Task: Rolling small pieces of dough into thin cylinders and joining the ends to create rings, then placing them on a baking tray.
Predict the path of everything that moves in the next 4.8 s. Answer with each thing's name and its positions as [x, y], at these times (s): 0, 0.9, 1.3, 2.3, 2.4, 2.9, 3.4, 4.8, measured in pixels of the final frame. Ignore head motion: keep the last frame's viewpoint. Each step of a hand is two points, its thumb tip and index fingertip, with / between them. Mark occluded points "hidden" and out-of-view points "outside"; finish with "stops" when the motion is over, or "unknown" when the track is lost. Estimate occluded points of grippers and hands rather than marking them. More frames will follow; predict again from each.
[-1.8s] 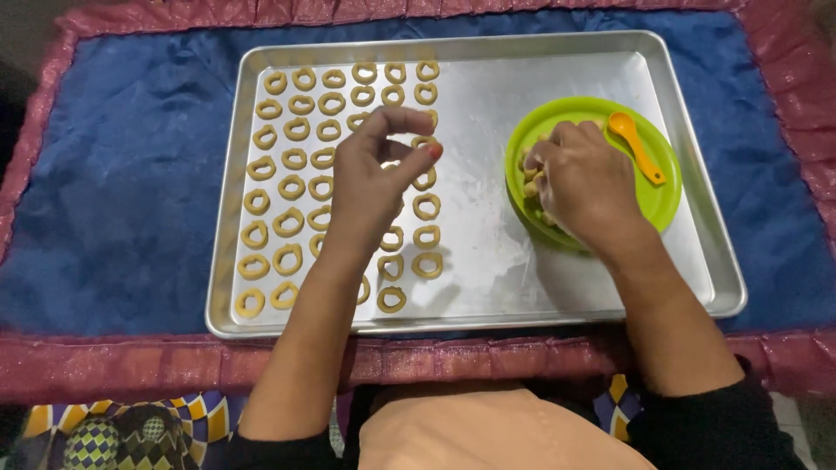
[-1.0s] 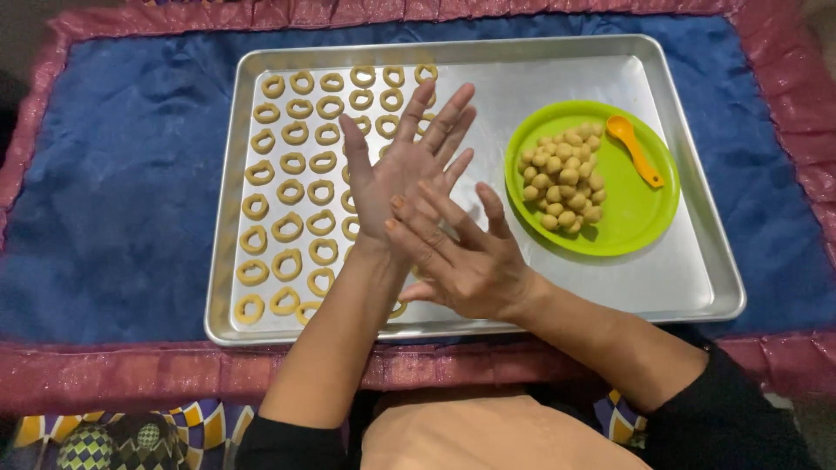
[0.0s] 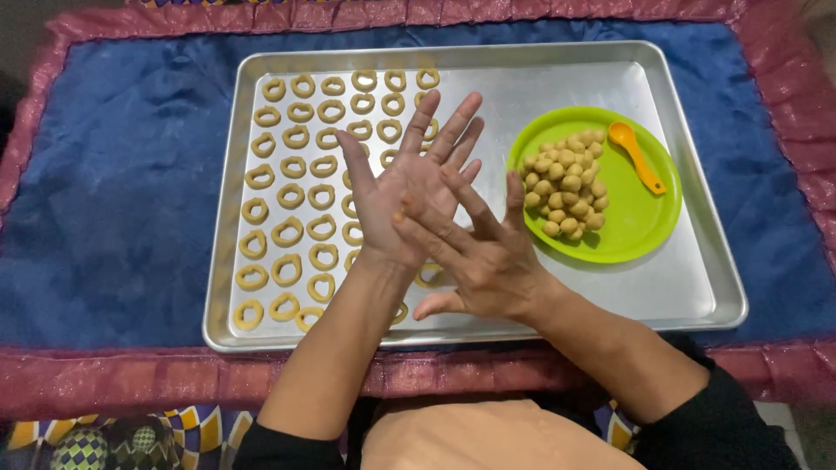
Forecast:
small yellow dough piece: [408, 204] [411, 206] [430, 195] [410, 204] [418, 200] [423, 196] [411, 205] [421, 199]
right hand: [403, 313]/[393, 216] [401, 319]/[394, 219] [409, 285]/[418, 182] [405, 314]/[401, 209] [402, 298]/[403, 194] [405, 290]/[412, 183] [402, 311]/[397, 212] [403, 294]/[400, 187]

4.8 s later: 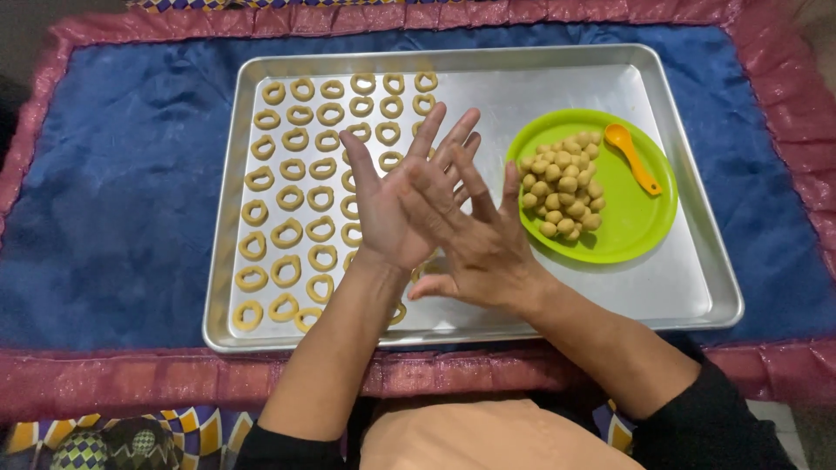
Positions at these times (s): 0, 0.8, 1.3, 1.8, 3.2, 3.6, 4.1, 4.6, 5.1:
small yellow dough piece: [418, 200] [412, 202] [419, 199] [421, 200] [449, 172] [465, 199] [460, 209] [443, 268] [425, 318]
left hand: [340, 142]/[441, 105] [340, 148]/[442, 106] [345, 144]/[459, 111] [347, 144]/[460, 109] [432, 144]/[440, 140] [460, 184]/[454, 175] [450, 201]/[454, 192] [437, 273]/[432, 257] [418, 315]/[412, 300]
right hand: [401, 295]/[397, 188] [404, 316]/[394, 211] [409, 292]/[414, 183] [397, 292]/[405, 185] [471, 192]/[479, 172] [482, 177]/[481, 167] [467, 195]/[471, 185] [449, 265]/[448, 254] [432, 310]/[440, 308]

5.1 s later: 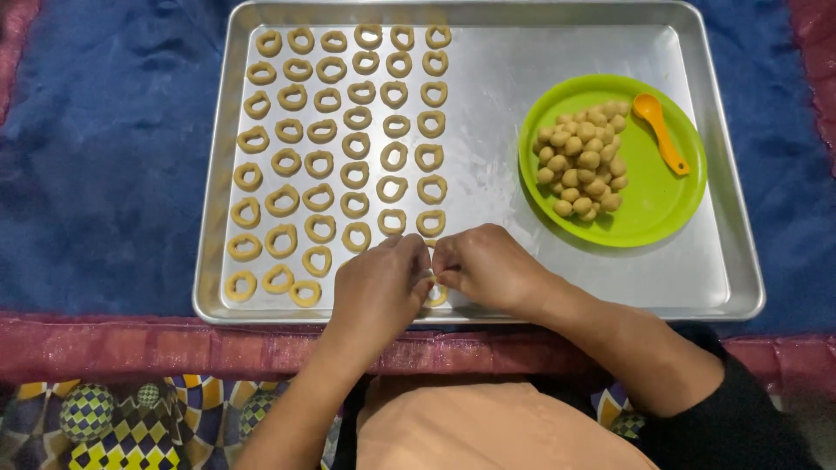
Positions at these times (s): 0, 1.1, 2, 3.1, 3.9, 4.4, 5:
small yellow dough piece: hidden hidden [561, 121] [420, 180] [474, 179] [419, 181] [435, 172]
left hand: [425, 289]/[420, 272] [465, 107]/[465, 70] [442, 81]/[500, 74] [334, 99]/[459, 34] [352, 102]/[467, 41] [335, 101]/[454, 39] [334, 106]/[459, 37]
right hand: [440, 283]/[449, 281] [633, 121]/[627, 113] [560, 123]/[561, 105] [411, 291]/[410, 183] [479, 186]/[476, 170] [410, 303]/[406, 189] [411, 278]/[418, 164]

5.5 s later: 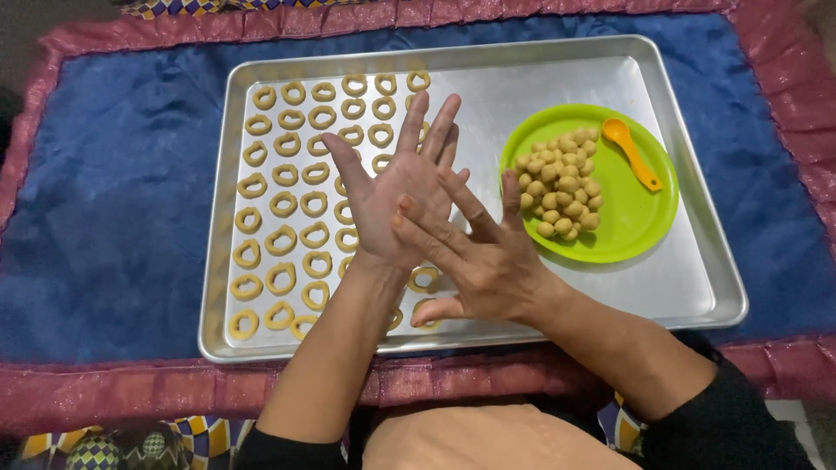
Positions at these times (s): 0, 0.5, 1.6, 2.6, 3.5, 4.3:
small yellow dough piece: [404, 206] [407, 201] [404, 200] [414, 193] [420, 190] [400, 203]
right hand: [402, 320]/[393, 220] [409, 325]/[389, 228] [402, 310]/[393, 210] [413, 305]/[403, 194] [408, 272]/[415, 169] [399, 307]/[390, 207]

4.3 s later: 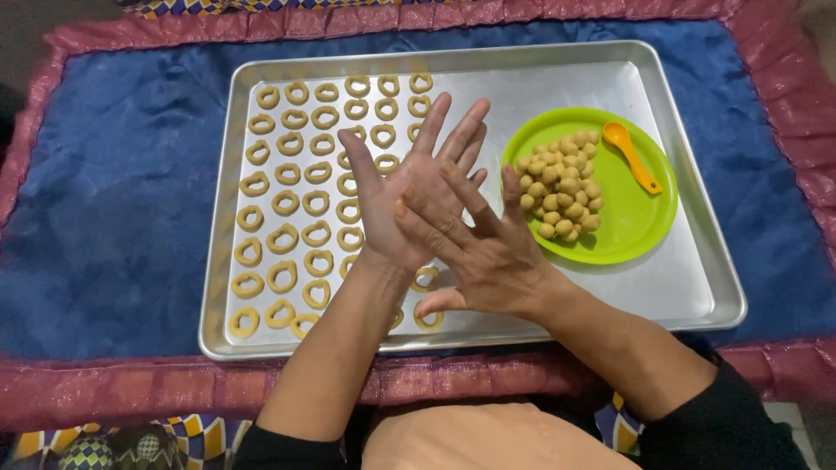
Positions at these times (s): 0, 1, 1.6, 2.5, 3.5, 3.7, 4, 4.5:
small yellow dough piece: [405, 205] [425, 193] [464, 208] [460, 162] [488, 179] [486, 182] [488, 176] [478, 90]
left hand: [338, 142]/[450, 94] [346, 137]/[461, 99] [455, 147]/[503, 170] [445, 139]/[446, 128] [474, 177]/[480, 164] [477, 181]/[488, 167] [475, 172]/[483, 153] [395, 89]/[398, 65]
right hand: [402, 308]/[395, 208] [420, 285]/[416, 171] [474, 188]/[481, 180] [487, 177]/[495, 166] [504, 162]/[497, 157] [490, 171]/[489, 160] [493, 169]/[492, 160] [479, 88]/[479, 82]

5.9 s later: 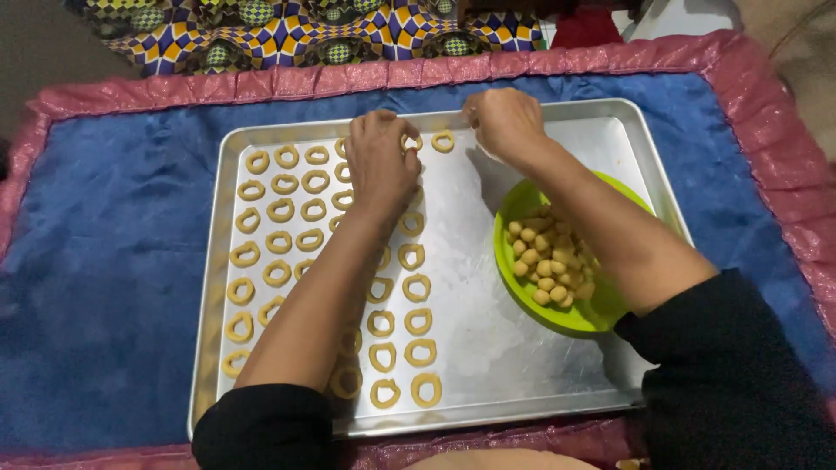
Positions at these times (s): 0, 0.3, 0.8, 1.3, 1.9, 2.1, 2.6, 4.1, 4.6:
small yellow dough piece: hidden hidden hidden [532, 247] [419, 285] [412, 313] [443, 296] [478, 336] [473, 338]
left hand: [415, 155]/[413, 141] [381, 154]/[386, 139] [419, 209]/[419, 181] [445, 256]/[444, 231] [331, 245]/[415, 189] [326, 253]/[417, 190] [347, 267]/[446, 200] [360, 241]/[408, 193] [359, 241]/[418, 192]
right hand: [482, 121]/[469, 126] [533, 159]/[515, 160] [551, 250]/[524, 248] [539, 254]/[527, 246] [417, 392]/[414, 291] [416, 428]/[402, 324] [445, 316]/[437, 305] [483, 330]/[479, 330] [472, 337]/[472, 333]

